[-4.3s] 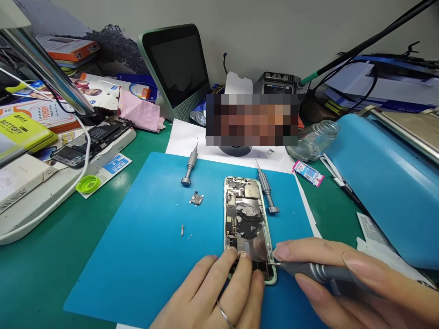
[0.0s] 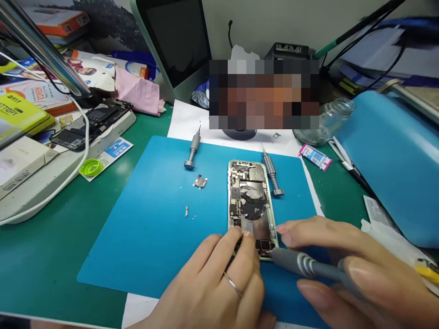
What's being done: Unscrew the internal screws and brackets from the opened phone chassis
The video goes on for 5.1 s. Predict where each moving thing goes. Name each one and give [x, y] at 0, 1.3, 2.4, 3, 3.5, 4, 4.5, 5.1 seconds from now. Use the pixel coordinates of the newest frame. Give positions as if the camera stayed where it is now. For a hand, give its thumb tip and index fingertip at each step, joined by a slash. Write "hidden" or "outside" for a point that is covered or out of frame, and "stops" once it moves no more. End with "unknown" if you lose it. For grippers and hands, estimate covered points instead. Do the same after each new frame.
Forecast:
gray precision screwdriver: hidden [335, 245] [299, 244] [293, 246] [288, 248] [290, 239] [292, 247] [291, 239]
left hand: [276, 295]/[260, 257] [269, 302]/[256, 249] [264, 290]/[257, 249] [264, 290]/[255, 248] [264, 291]/[255, 252] [266, 292]/[256, 250] [270, 289]/[255, 248] [269, 291]/[256, 249]

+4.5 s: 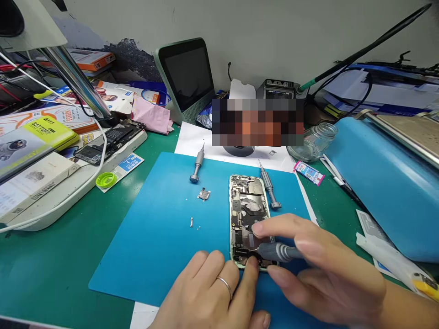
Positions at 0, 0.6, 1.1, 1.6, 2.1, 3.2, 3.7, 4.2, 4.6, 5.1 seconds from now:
gray precision screwdriver: [284, 252] [283, 245] [282, 245] [284, 251] [284, 248] hidden [289, 223] [286, 223] [283, 225] [281, 228]
left hand: [269, 296]/[255, 259] [268, 299]/[256, 260] [266, 302]/[255, 261] [264, 301]/[254, 259] [265, 301]/[255, 258] [263, 304]/[256, 258] [261, 302]/[255, 260] [261, 299]/[256, 255] [262, 305]/[255, 258] [263, 303]/[256, 257]
right hand: [283, 256]/[294, 235] [275, 247]/[291, 218] [272, 245]/[279, 213] [276, 255]/[253, 235] [276, 250]/[263, 234] unknown

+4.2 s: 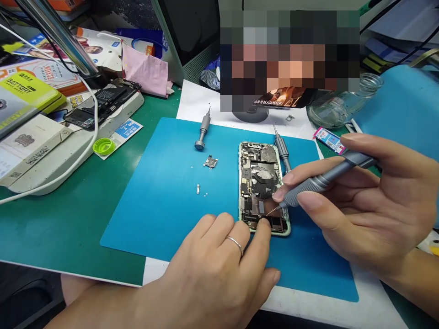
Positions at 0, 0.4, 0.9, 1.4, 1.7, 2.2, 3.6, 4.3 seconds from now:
gray precision screwdriver: [320, 184] [315, 186] [312, 190] [310, 191] [310, 191] [310, 191] [309, 192] [323, 194]
left hand: [274, 260]/[270, 221] [275, 265]/[268, 224] [276, 263]/[269, 223] [276, 264]/[269, 224] [277, 263]/[268, 224] [277, 263]/[268, 221] [280, 266]/[269, 220] [265, 247]/[264, 213]
right hand: [293, 188]/[342, 129] [288, 191]/[329, 135] [289, 198]/[334, 147] [287, 198]/[342, 147] [286, 199]/[340, 151] [287, 198]/[343, 151] [286, 199]/[333, 150] [296, 205]/[362, 148]

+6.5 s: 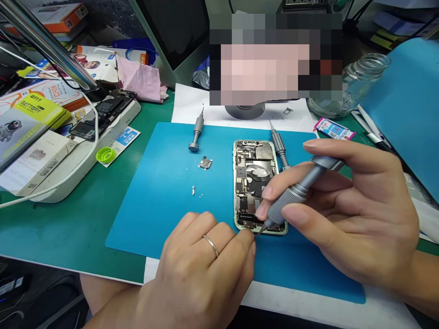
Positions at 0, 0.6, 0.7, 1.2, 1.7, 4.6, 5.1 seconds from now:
gray precision screwdriver: [301, 190] [299, 190] [299, 189] [294, 191] [291, 189] hidden [341, 223]
left hand: [249, 234]/[247, 250] [248, 235]/[248, 245] [248, 234]/[249, 241] [247, 233]/[244, 249] [245, 234]/[244, 247] [288, 274]/[285, 233] [268, 253]/[286, 234]
right hand: [280, 207]/[315, 151] [279, 206]/[311, 153] [278, 205]/[311, 154] [275, 203]/[303, 151] [272, 205]/[295, 152] unknown

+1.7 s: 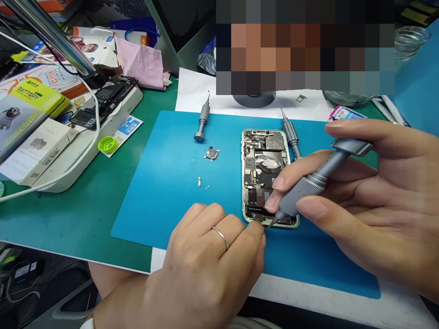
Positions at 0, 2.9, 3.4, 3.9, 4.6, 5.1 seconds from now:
gray precision screwdriver: [318, 178] hidden [368, 217] [378, 210] stops
left hand: [255, 227]/[254, 240] [303, 269]/[298, 226] [279, 247]/[298, 227] [286, 252]/[295, 226] [289, 224]/[300, 218] [295, 222]/[301, 221]

